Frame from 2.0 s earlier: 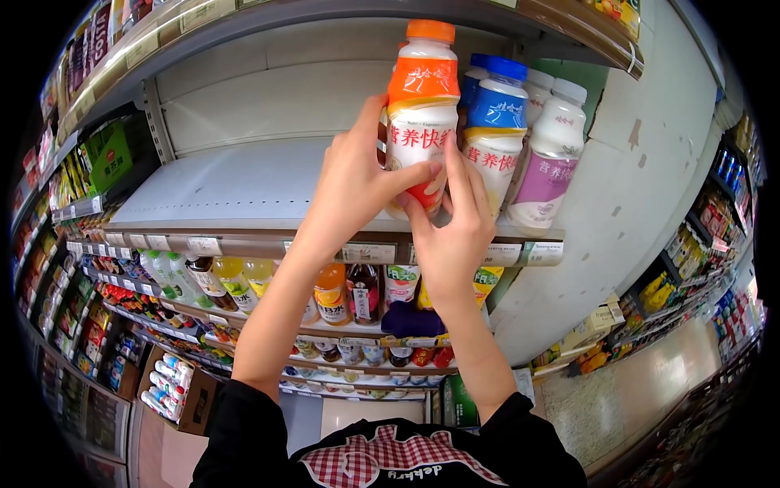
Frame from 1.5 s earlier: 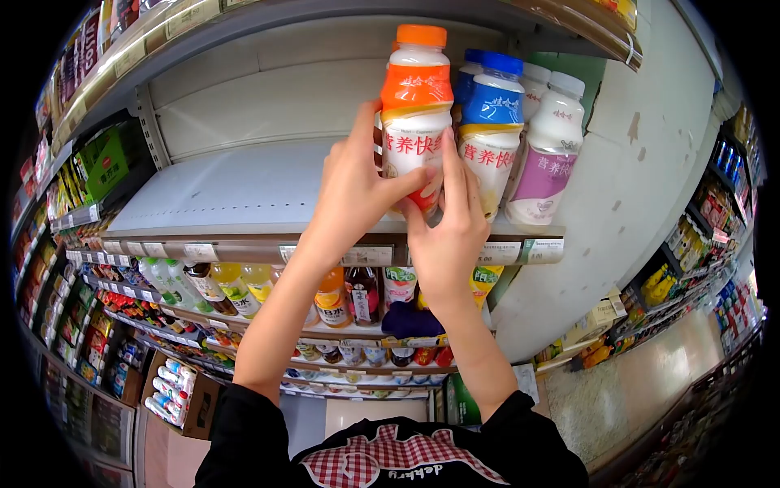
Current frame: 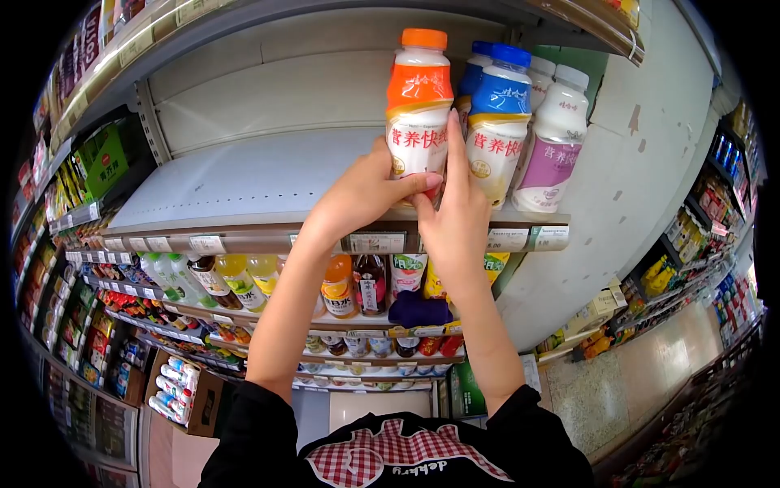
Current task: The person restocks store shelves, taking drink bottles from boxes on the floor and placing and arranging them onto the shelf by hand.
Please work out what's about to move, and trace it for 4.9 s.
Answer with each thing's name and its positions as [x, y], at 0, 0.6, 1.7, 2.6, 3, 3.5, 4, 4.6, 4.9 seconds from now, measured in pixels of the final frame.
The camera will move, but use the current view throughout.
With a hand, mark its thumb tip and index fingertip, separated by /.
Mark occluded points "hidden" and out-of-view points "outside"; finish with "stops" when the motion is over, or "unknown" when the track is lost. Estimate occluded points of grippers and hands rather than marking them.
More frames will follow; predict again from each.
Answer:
orange-capped Nutri-Express drink bottle: [419, 118] [421, 117] [422, 135] stops
left hand: [433, 176]/[413, 156] [436, 181]/[398, 172] [287, 381]/[281, 396] [246, 456]/[243, 464] [173, 409]/[174, 414] [155, 395]/[154, 396] [186, 409]/[179, 398] [190, 406]/[186, 399] [182, 403]/[173, 396]
right hand: [420, 192]/[456, 116] [423, 196]/[459, 121] [314, 406]/[316, 406] [236, 474]/[238, 463] [169, 421]/[168, 409] [133, 387]/[129, 378] [141, 380]/[140, 372] [153, 382]/[153, 374] [153, 384]/[153, 377]

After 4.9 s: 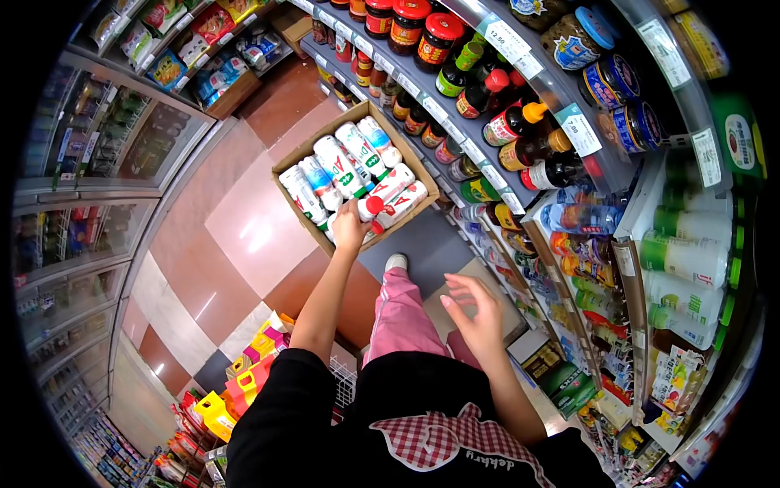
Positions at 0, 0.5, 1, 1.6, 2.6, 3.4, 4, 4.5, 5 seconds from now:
red-capped white AD calcium milk bottle: [355, 216] [394, 264] [610, 419] [658, 480] hidden hidden hidden hidden hidden
left hand: [368, 225]/[357, 206] [400, 261]/[380, 237] [655, 415]/[654, 374] unknown
right hand: [444, 298]/[449, 277] [421, 304]/[451, 261] [541, 435]/[569, 370] [600, 477]/[633, 423] unknown

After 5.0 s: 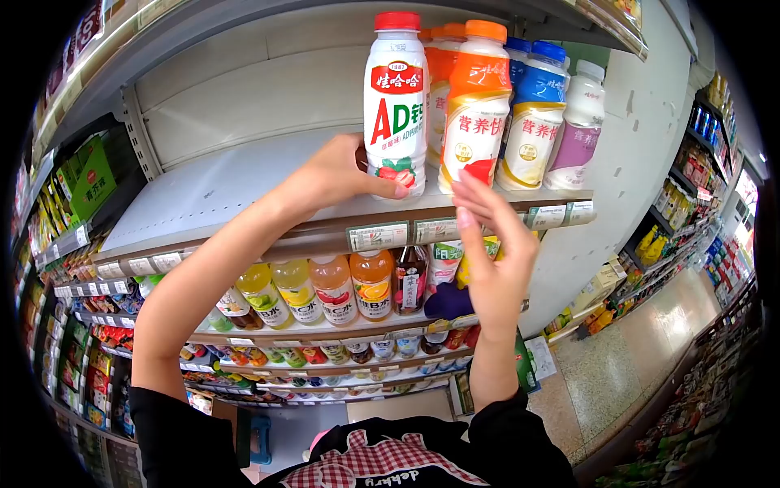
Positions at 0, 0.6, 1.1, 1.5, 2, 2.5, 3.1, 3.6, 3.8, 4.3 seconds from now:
red-capped white AD calcium milk bottle: [396, 107] [383, 106] [379, 102] [378, 108] [382, 108] stops
left hand: [407, 196]/[398, 165] [387, 189]/[390, 163] [388, 191]/[383, 167] [392, 192]/[383, 164] [397, 191]/[382, 167] [362, 229]/[339, 161] [350, 279]/[351, 230] [232, 282]/[209, 247] [230, 277]/[206, 242] [223, 268]/[206, 243]
right hand: [460, 212]/[464, 176] [400, 198]/[393, 163] [396, 191]/[392, 163] [452, 163]/[509, 119] [456, 160]/[514, 119] [406, 190]/[422, 153] [377, 192]/[402, 148] [320, 262]/[318, 232] [313, 270]/[311, 240] [316, 272]/[314, 242]

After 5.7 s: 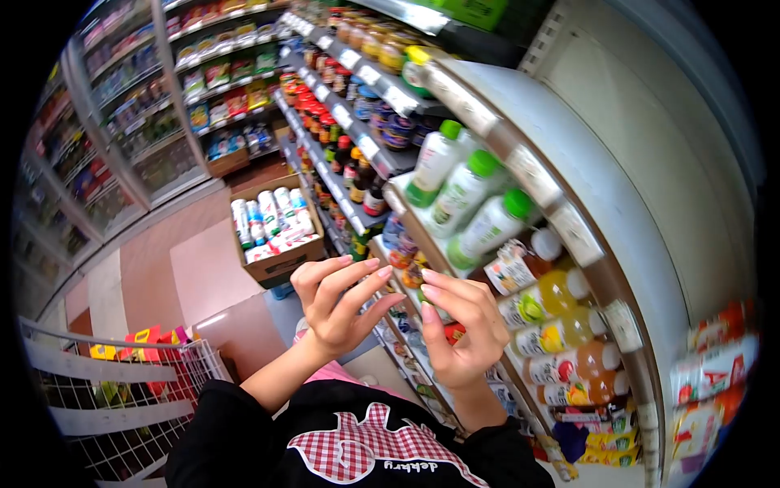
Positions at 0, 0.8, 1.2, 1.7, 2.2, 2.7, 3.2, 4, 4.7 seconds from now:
red-capped white AD calcium milk bottle: hidden [294, 237] [294, 237] [302, 253] [294, 242] [278, 209] [270, 143] [368, 153] [641, 383]
left hand: [398, 295]/[387, 271] [276, 214]/[268, 203] [279, 249]/[270, 249] [288, 260]/[282, 267] [291, 245]/[282, 253] [277, 211]/[271, 205] [260, 122]/[268, 108] [365, 105]/[418, 73] [603, 387]/[680, 341]
right hand: [425, 302]/[428, 285] [267, 175]/[264, 163] [262, 185]/[262, 175] [268, 193]/[269, 183] [273, 194]/[274, 183] [278, 191]/[282, 180] [268, 171]/[293, 141] [324, 188]/[386, 175] [604, 384]/[641, 392]

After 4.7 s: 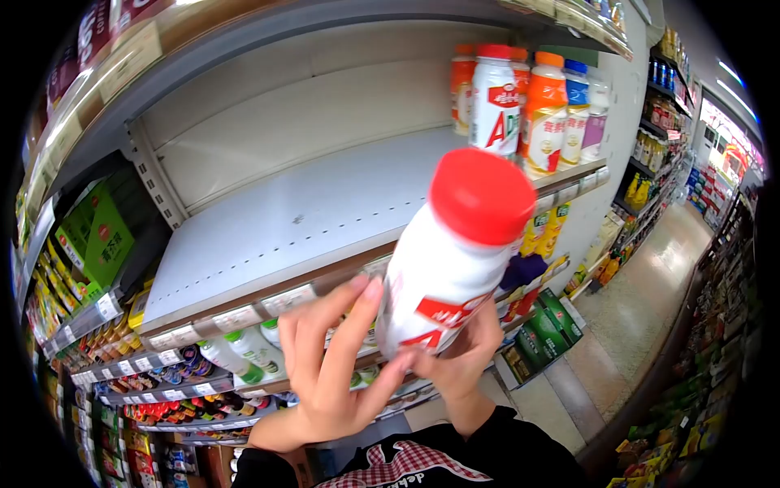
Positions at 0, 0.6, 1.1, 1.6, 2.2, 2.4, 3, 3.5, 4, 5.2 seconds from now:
red-capped white AD calcium milk bottle: [495, 107] [491, 115] [481, 114] [453, 105] [442, 104] stops
red-capped white AD calcium milk bottle: [445, 262] [555, 147] [551, 126] [510, 105] [483, 115] [482, 114] [474, 114] [470, 114] [465, 112] [463, 128]
left hand: [404, 348]/[372, 283] [500, 157]/[465, 125] [506, 148]/[477, 124] [470, 132]/[451, 114] [497, 172]/[472, 139] [498, 177]/[471, 143] [490, 176]/[466, 147] [483, 174]/[465, 153] [474, 168]/[457, 149] [420, 343]/[381, 292]
right hand: [398, 351]/[445, 280] [537, 191]/[563, 159] [541, 167]/[561, 136] [502, 136]/[528, 115] [480, 142]/[506, 126] [480, 145]/[510, 127] [492, 158]/[510, 134] [488, 158]/[506, 138] [480, 152]/[495, 138] [408, 324]/[409, 279]

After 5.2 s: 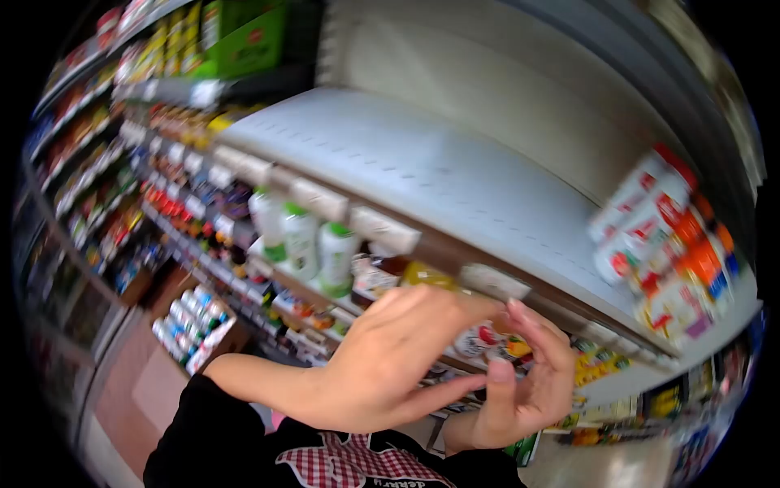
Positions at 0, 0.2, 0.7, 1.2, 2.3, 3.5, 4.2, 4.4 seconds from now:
red-capped white AD calcium milk bottle: hidden hidden [218, 334] [218, 334] [221, 335] [139, 254] [211, 292] [360, 338]
left hand: [469, 379]/[493, 308] [343, 384]/[344, 328] [177, 308]/[175, 290] [202, 346]/[198, 350] [209, 342]/[210, 352] [125, 243]/[131, 225] [149, 298]/[178, 263] [295, 411]/[448, 352]
right hand: [479, 355]/[520, 318] [336, 359]/[356, 315] [158, 297]/[158, 279] [147, 310]/[144, 298] [166, 318]/[167, 308] [148, 287]/[167, 259] [203, 312]/[261, 289] [303, 352]/[409, 326]

